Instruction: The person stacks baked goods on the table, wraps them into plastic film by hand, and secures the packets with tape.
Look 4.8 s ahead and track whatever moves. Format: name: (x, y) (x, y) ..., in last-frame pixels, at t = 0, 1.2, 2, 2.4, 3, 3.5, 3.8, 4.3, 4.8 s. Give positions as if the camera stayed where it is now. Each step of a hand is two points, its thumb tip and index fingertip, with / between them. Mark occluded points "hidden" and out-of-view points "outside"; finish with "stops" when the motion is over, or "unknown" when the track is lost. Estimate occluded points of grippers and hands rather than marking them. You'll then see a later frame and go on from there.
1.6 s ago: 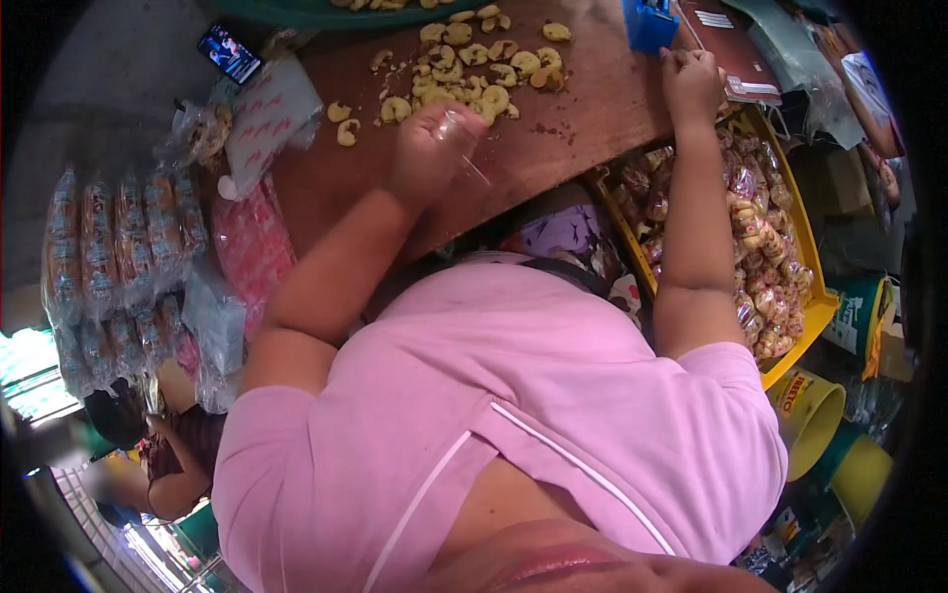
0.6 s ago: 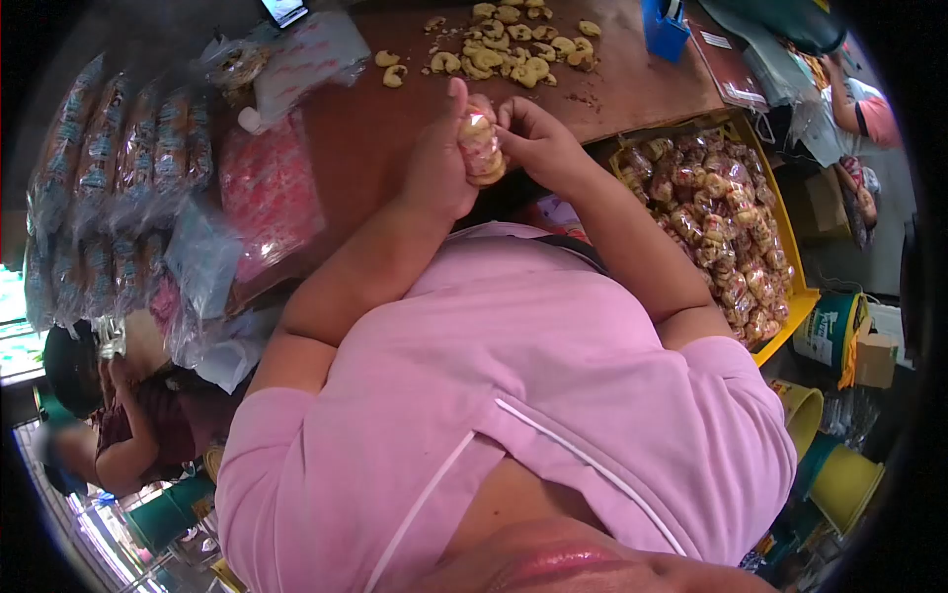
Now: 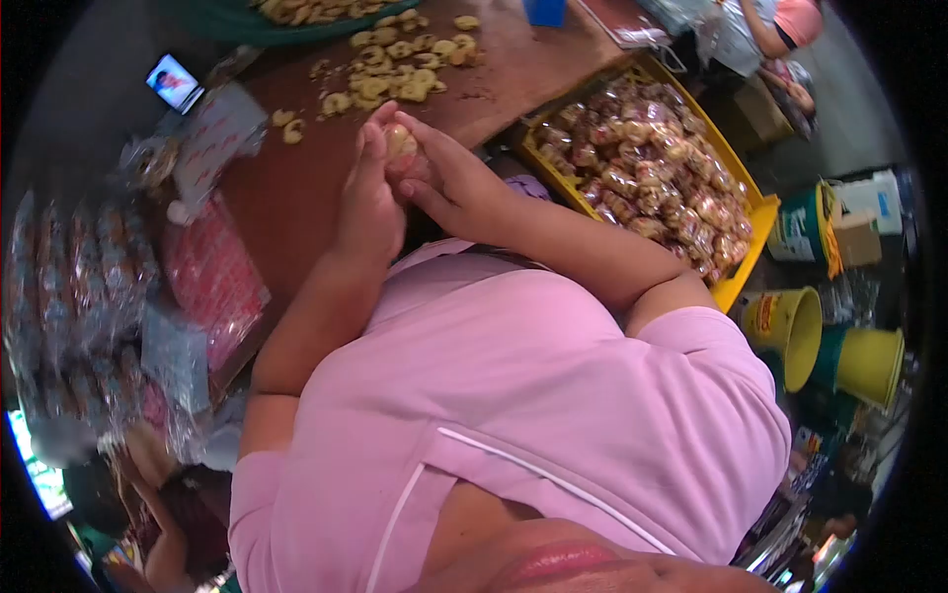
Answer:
left hand: (362, 127)/(394, 109) (329, 110)/(331, 116) (335, 105)/(341, 112) (327, 105)/(338, 112) (328, 102)/(339, 110) (335, 105)/(343, 107) (325, 100)/(341, 103) (291, 107)/(324, 115) (284, 115)/(308, 115)
right hand: (410, 190)/(406, 114) (467, 22)/(462, 11) outside (483, 25)/(493, 15) (483, 28)/(491, 7) (424, 48)/(429, 34) (405, 64)/(395, 34) (416, 46)/(420, 33) (364, 113)/(362, 92)

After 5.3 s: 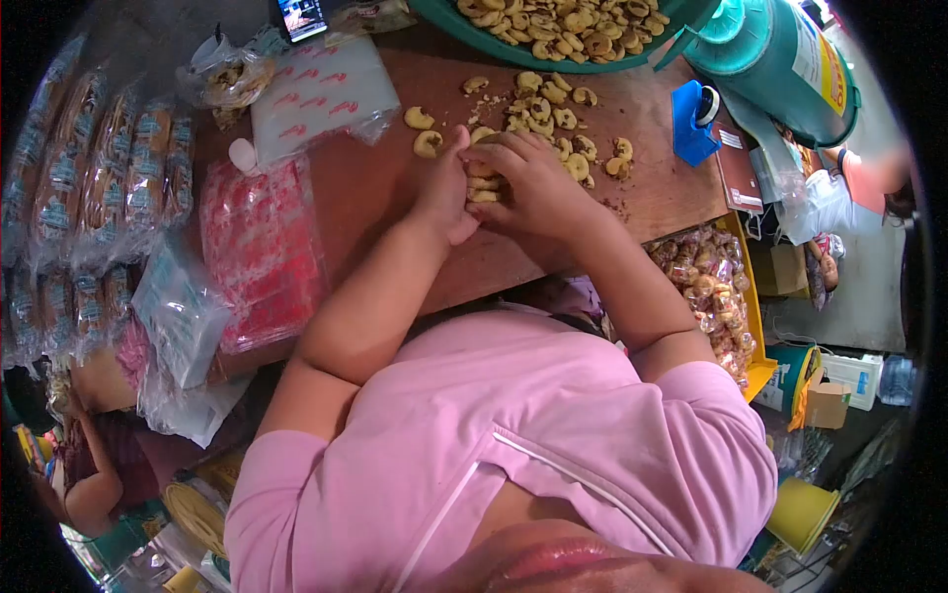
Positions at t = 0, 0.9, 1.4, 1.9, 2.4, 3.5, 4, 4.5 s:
stack of cookies: (481, 181) (480, 164) (495, 169) (483, 172) (536, 151) (556, 183) (553, 186) (554, 191)
left hand: (458, 124)/(503, 139) (451, 116)/(492, 143) (477, 137)/(494, 142) (451, 119)/(509, 131) (507, 150)/(502, 117) (277, 259)/(265, 259) (279, 239)/(268, 234) (277, 242)/(263, 239)
right hand: (479, 212)/(467, 152) (528, 76)/(540, 62) (506, 149)/(511, 131) (479, 205)/(479, 125) (522, 160)/(550, 106) (587, 174)/(551, 163) (580, 176)/(543, 167) (579, 183)/(539, 174)

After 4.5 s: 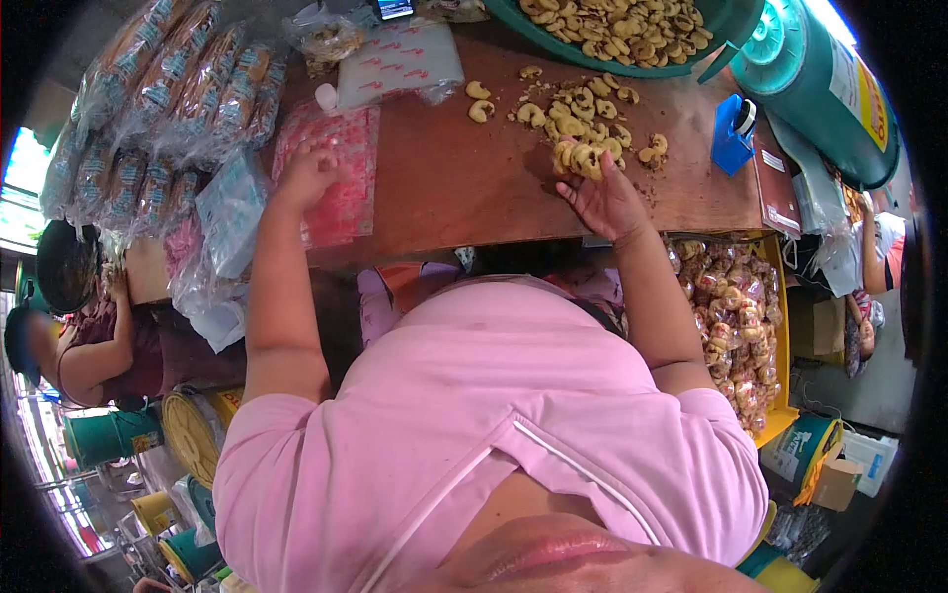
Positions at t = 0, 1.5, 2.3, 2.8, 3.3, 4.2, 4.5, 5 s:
stack of cookies: (582, 159) (539, 171) (507, 187) (502, 192) (482, 191) hidden hidden hidden
clear plastic film sheet with red print: (329, 166) (482, 180) (533, 193) (530, 194) (491, 199) (473, 177) stops
left hand: (339, 172)/(327, 168) (468, 231)/(457, 164) (499, 214)/(516, 161) (490, 223)/(515, 169) (490, 219)/(511, 164) (443, 222)/(440, 215) (455, 177)/(462, 165) (451, 189)/(452, 178)
right hand: (604, 153)/(571, 143) (528, 195)/(552, 125) (558, 232)/(576, 191) (555, 197)/(556, 222) (492, 188)/(492, 177) (468, 192)/(474, 185) (468, 193)/(470, 170) (461, 205)/(464, 179)

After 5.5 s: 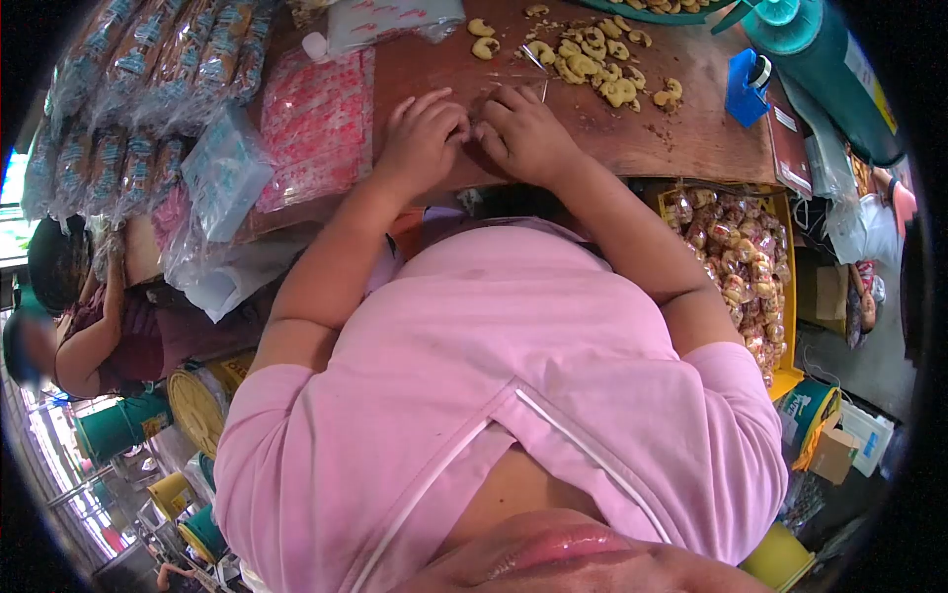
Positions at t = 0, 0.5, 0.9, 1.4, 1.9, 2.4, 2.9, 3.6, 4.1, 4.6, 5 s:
clear plastic film sheet with red print: (489, 113) (476, 117) (476, 115) (480, 108) (481, 104) (485, 105) (494, 94) (509, 117) (511, 134) (507, 134) (504, 136)
left hand: (461, 136)/(460, 124) (462, 144)/(456, 122) (458, 151)/(453, 132) (461, 129)/(461, 115) (468, 123)/(473, 105) (461, 116)/(455, 106) (465, 96)/(445, 93) (489, 141)/(483, 108) (505, 145)/(490, 106) (504, 143)/(493, 108) (506, 146)/(496, 113)
right hand: (483, 133)/(484, 121) (478, 135)/(476, 117) (478, 129)/(477, 111) (479, 129)/(480, 112) (483, 134)/(483, 114) (485, 136)/(477, 120) (481, 133)/(478, 113) (495, 148)/(490, 124) (517, 176)/(513, 116) (529, 150)/(530, 143) (521, 137)/(523, 128)

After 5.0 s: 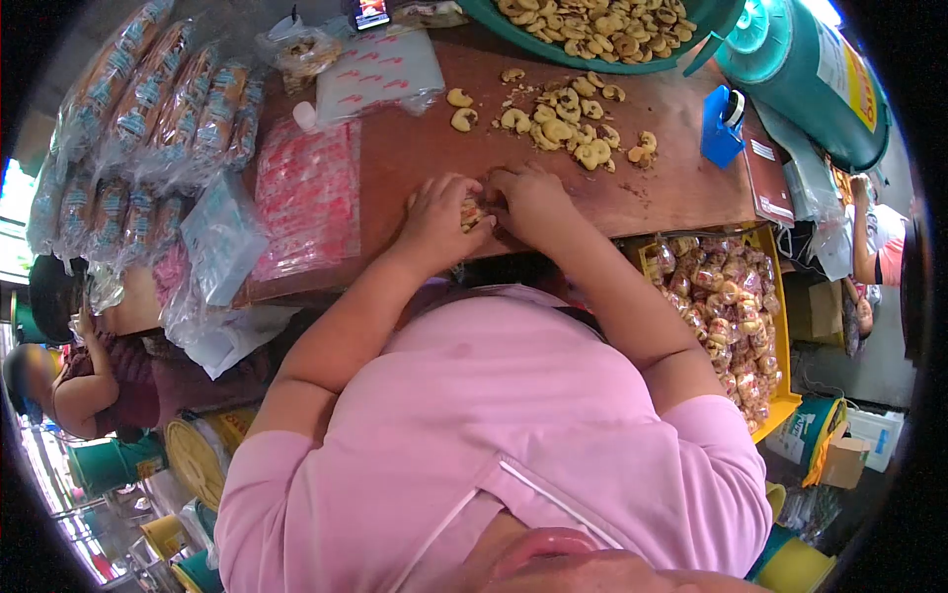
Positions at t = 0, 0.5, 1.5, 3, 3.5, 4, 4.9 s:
stack of cookies: (471, 212) (469, 216) (468, 218) (468, 228) (456, 222) (464, 230) (466, 231)
clear plastic film sheet with red print: (483, 209) (484, 213) (480, 214) (469, 227) (457, 222) (466, 230) (469, 231)
left hand: (485, 220)/(474, 188) (479, 226)/(475, 196) (481, 233)/(476, 199) (470, 239)/(465, 197) (422, 248)/(444, 222) (445, 246)/(475, 227) (455, 251)/(477, 229)
right hand: (500, 208)/(501, 199) (509, 251)/(503, 235) (498, 192)/(491, 169) (485, 238)/(479, 219) stops

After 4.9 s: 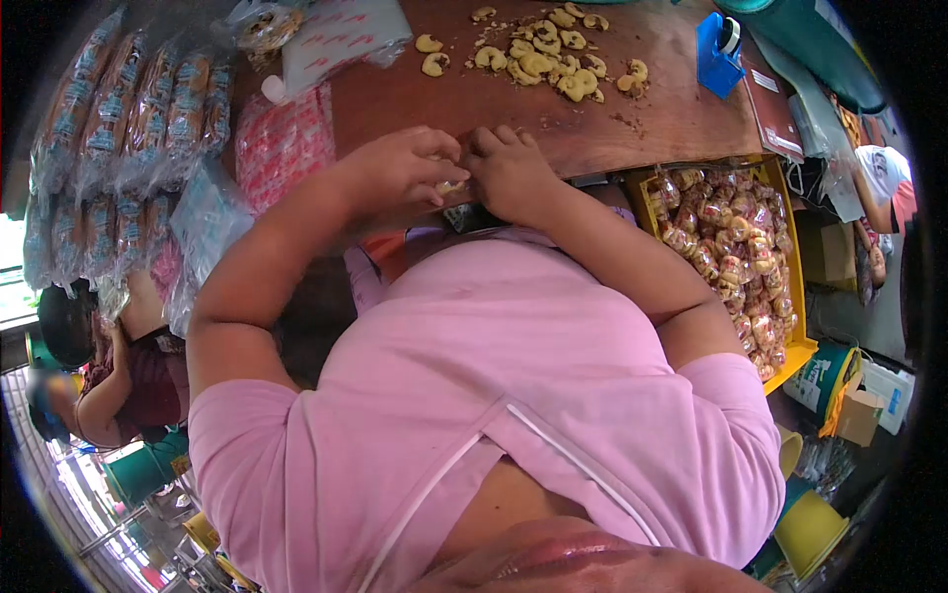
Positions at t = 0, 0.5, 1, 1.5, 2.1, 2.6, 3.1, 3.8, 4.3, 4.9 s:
stack of cookies: (447, 178) (437, 173) (452, 178) (446, 179) (454, 173) (447, 165) (467, 166) (529, 138) (521, 71) (519, 126)
clear plastic film sheet with red print: (450, 178) (439, 173) (454, 178) (448, 179) (455, 173) (448, 165) (467, 166) (529, 138) (521, 71) (519, 130)
left hand: (437, 199)/(458, 175) (409, 225)/(434, 194) (441, 209)/(465, 173) (438, 205)/(455, 173) (446, 197)/(464, 168) (431, 203)/(446, 180) (445, 197)/(474, 162) (548, 165)/(528, 128) (505, 10)/(525, 50) (459, 54)/(530, 100)
right hand: (477, 180)/(467, 160) (475, 178)/(457, 158) (484, 178)/(473, 160) (484, 177)/(468, 157) (485, 177)/(474, 158) (484, 178)/(470, 159) (499, 174)/(487, 155) (720, 44)/(713, 49) (700, 78)/(702, 86) (528, 124)/(552, 127)

